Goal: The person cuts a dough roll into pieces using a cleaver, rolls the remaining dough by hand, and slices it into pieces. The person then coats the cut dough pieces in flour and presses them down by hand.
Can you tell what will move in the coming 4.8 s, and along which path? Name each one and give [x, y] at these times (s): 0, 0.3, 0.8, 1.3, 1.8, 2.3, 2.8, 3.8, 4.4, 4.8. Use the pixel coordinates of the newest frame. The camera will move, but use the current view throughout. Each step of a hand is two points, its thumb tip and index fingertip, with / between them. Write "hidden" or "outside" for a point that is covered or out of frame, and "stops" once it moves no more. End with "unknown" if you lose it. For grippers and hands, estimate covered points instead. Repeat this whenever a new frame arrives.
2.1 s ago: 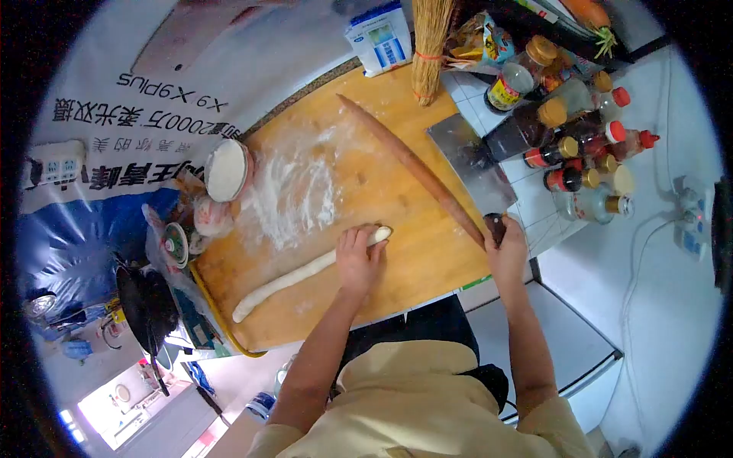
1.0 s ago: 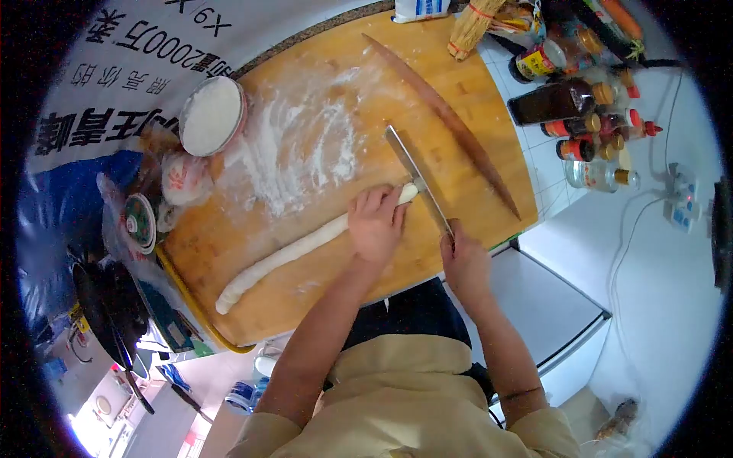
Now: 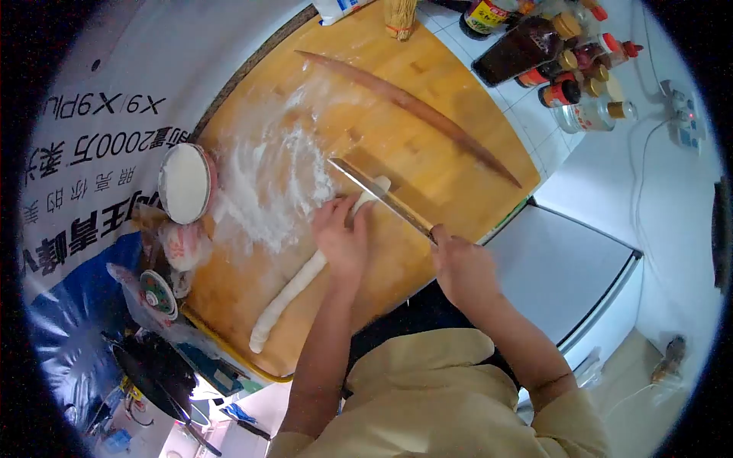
steel cleaver: [381, 195] [380, 178] [377, 215] [370, 206] [363, 199] [341, 192] [354, 213] [325, 207] [334, 227] [317, 212]
long dough roll: [312, 267] [315, 269] [311, 273] [310, 273] [296, 279] [292, 284] [291, 289] [283, 293] stops
left hand: [365, 206]/[355, 198] [366, 218]/[360, 206] [366, 231]/[361, 214] [366, 230]/[360, 212] [342, 219]/[329, 212] [343, 223]/[332, 213] [344, 239]/[334, 226] [324, 237]/[314, 230] [330, 254]/[317, 241] [326, 254]/[310, 244]
right hand: [436, 250]/[439, 233] [422, 230]/[430, 223] [428, 265]/[435, 256] [424, 259]/[429, 250] [412, 245]/[418, 237] [391, 232]/[398, 227] [402, 259]/[411, 250] [373, 249]/[380, 238] [381, 270]/[391, 259] [366, 252]/[375, 247]

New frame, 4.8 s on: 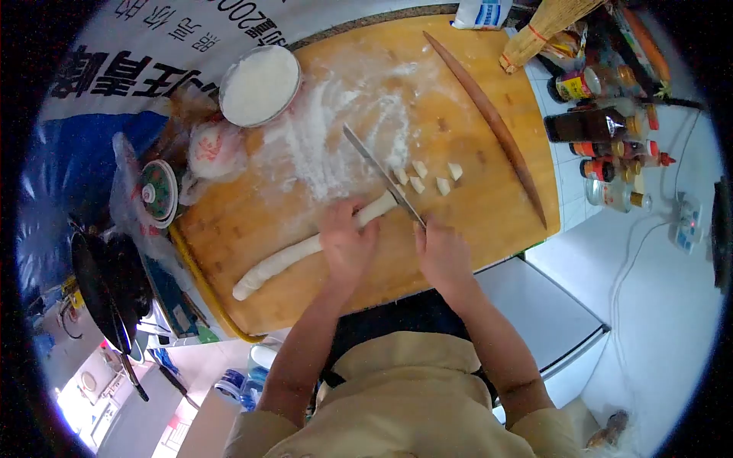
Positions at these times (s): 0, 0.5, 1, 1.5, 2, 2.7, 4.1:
steel cleaver: [385, 175] [379, 185] [380, 189] [361, 186] [354, 190] [347, 205] [321, 209]
long dough roll: [310, 245] [303, 246] [303, 249] [299, 250] [288, 253] [291, 255] [283, 260]
left hand: [374, 219]/[365, 202] [360, 205]/[354, 197] [365, 229]/[357, 212] [360, 228]/[352, 209] [340, 213]/[330, 205] [343, 235]/[335, 216] [326, 245]/[315, 227]
right hand: [418, 230]/[425, 229] [412, 237]/[419, 232] [412, 246]/[421, 242] [400, 238]/[407, 233] [393, 240]/[403, 237] [389, 257]/[400, 249] [365, 257]/[375, 254]

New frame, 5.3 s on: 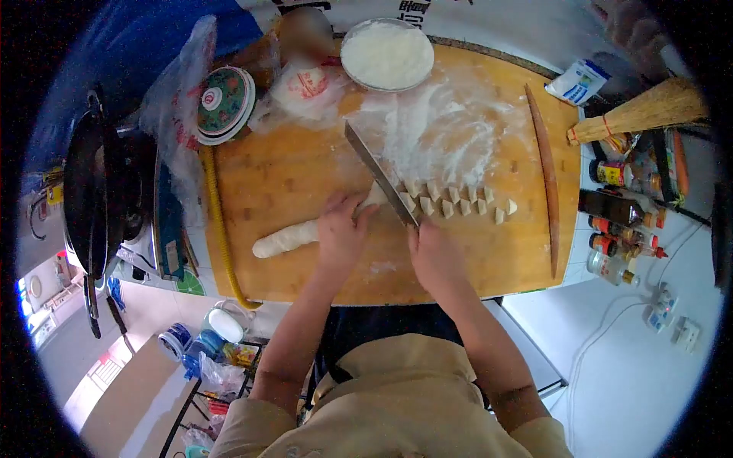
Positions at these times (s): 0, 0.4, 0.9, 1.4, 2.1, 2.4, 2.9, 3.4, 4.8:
steel cleaver: [380, 177] [381, 187] [369, 187] [537, 211] [546, 224] [546, 221] [547, 210] [550, 213] [494, 222]
batch of small dough pieces: [456, 200] [456, 200] [456, 200] [449, 199] [441, 157] [466, 146] [466, 146] [451, 139] [442, 133]
left hand: [369, 210]/[363, 196] [368, 229]/[365, 208] [370, 229]/[364, 213] [411, 187]/[410, 158] [485, 196]/[497, 177] [444, 88]/[436, 65] [426, 70]/[427, 61] [427, 151]/[427, 112] [381, 232]/[379, 197]
right hand: [410, 229]/[417, 226] [417, 248]/[423, 246] [398, 236]/[409, 242] [524, 260]/[524, 257] [537, 270]/[535, 266] [540, 263]/[537, 260] [539, 255]/[538, 251] [545, 256]/[539, 252] [508, 268]/[508, 262]

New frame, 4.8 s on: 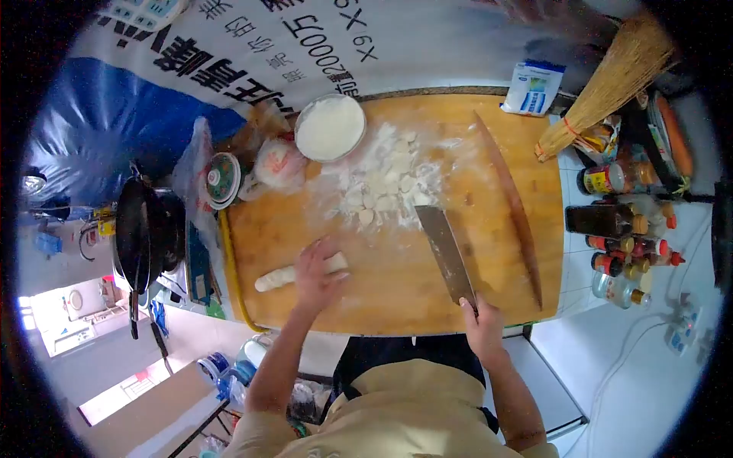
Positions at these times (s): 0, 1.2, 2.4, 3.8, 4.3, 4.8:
steel cleaver: [447, 258] [444, 273] [410, 284] [406, 273] [405, 272] [392, 266]
long dough roll: [299, 273] [362, 274] [358, 291] [356, 292] [358, 278] [353, 284]
left hand: [340, 271]/[331, 244] [357, 288]/[348, 268] [403, 291]/[399, 278] [400, 291]/[394, 280] [372, 275]/[372, 263] [374, 280]/[372, 266]
right hand: [461, 302]/[468, 296] [459, 318]/[466, 313] [435, 331]/[440, 328] [432, 318]/[438, 314] [432, 314]/[438, 315] [419, 311]/[426, 311]

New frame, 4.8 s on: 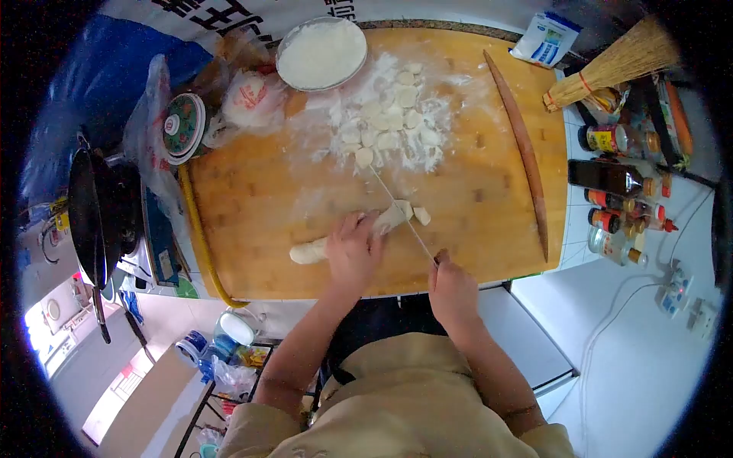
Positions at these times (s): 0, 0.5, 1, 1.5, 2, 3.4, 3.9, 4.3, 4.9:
steel cleaver: [403, 214] [408, 244] [391, 221] [572, 187] [556, 161] stops
long dough roll: [346, 239] [349, 248] [348, 249] [346, 249] [346, 249] [378, 232] [379, 233] [379, 234] [407, 223]
left hand: [377, 233]/[374, 216] [378, 253]/[375, 232] [378, 252]/[372, 233] [417, 223]/[414, 200] [408, 152]/[414, 124] [386, 247]/[378, 224] [377, 249]/[366, 226] [376, 253]/[368, 226] [387, 245]/[381, 220]
right hand: [432, 266]/[439, 266] [435, 292]/[442, 294] [418, 265]/[428, 269] [565, 235]/[573, 225] [551, 208]/[566, 192] [341, 60]/[330, 53] [415, 100]/[400, 79] [402, 162]/[379, 136] [444, 226]/[427, 203]

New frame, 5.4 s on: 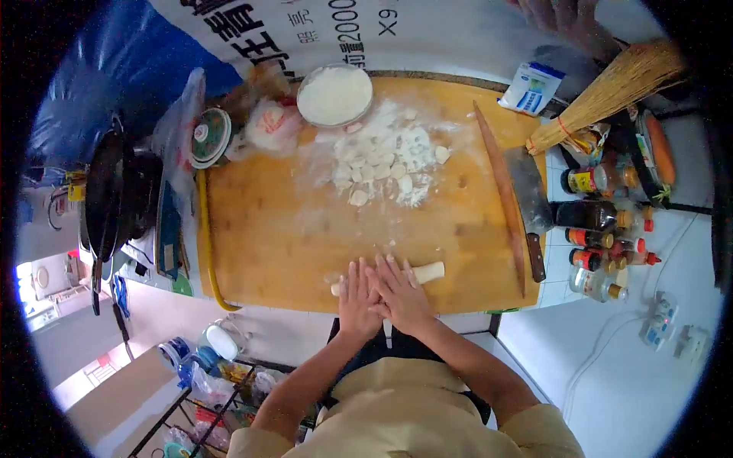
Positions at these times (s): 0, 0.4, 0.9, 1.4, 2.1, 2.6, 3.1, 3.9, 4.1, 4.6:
long dough roll: [388, 281] [386, 278] [384, 281] [381, 283] [386, 263] [390, 278] [391, 286] [388, 247] [389, 248] [386, 260]
left hand: [384, 292]/[375, 263] [369, 281]/[364, 250] [356, 288]/[355, 256] [348, 286]/[347, 256] [387, 269]/[384, 234] [372, 282]/[374, 255] [363, 294]/[362, 266] [358, 221]/[346, 187] [385, 223]/[376, 190] [369, 247]/[360, 215]
right hand: [372, 304]/[369, 267] [383, 290]/[395, 249] [399, 293]/[403, 256] [409, 289]/[408, 253] [370, 267]/[376, 227] [404, 281]/[418, 246] [417, 299]/[430, 261] [407, 207]/[426, 175] [363, 223]/[379, 184] [388, 245]/[399, 206]

